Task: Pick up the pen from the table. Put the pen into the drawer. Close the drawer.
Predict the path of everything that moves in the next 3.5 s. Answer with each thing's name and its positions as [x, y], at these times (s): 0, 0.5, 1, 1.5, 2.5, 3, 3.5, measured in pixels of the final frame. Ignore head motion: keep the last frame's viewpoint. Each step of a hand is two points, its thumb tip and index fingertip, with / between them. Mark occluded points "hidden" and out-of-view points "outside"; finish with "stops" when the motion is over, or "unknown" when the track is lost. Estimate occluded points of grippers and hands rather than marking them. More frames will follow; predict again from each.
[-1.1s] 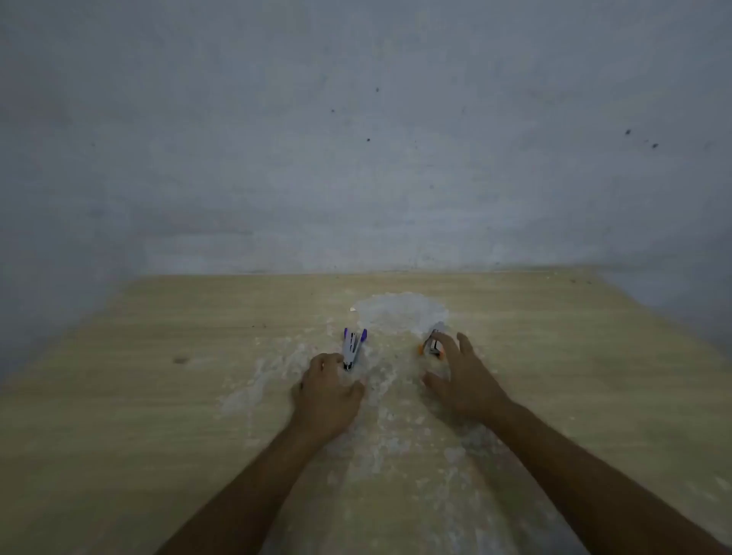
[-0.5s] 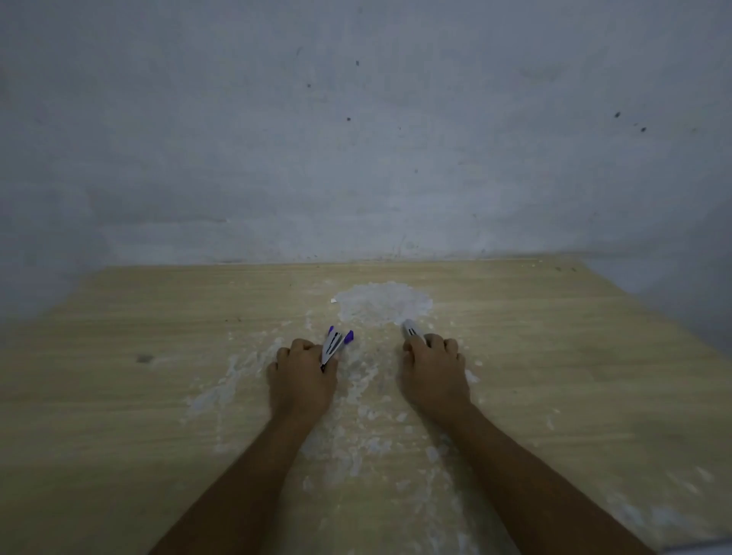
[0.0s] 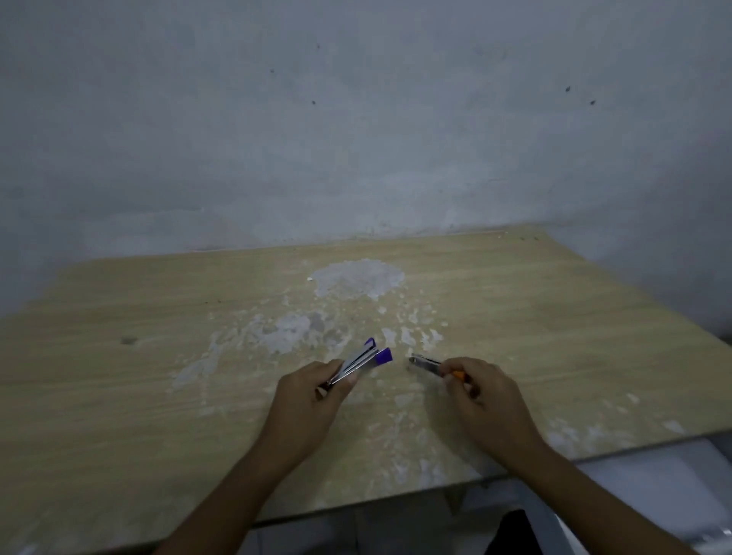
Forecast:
purple-tipped stapler: [357, 364] [555, 436] [624, 492] [613, 493] [622, 486] [622, 486] hidden
orange-tipped stapler: [438, 367] [659, 471] [697, 488] [640, 471] [654, 477] [654, 477] hidden
white desk drawer: [652, 494] [652, 494] [652, 494] [652, 494] [637, 504] [632, 487] [572, 467]
left hand: [353, 374]/[358, 363] [545, 444]/[553, 435] [600, 531]/[589, 490] [569, 492]/[578, 493] [545, 415]/[518, 385] stops
right hand: [451, 377]/[437, 374] [682, 483]/[664, 484] [705, 497]/[678, 477] [639, 488]/[648, 510] outside/[705, 545] [647, 535]/[679, 510] [601, 461]/[654, 435]

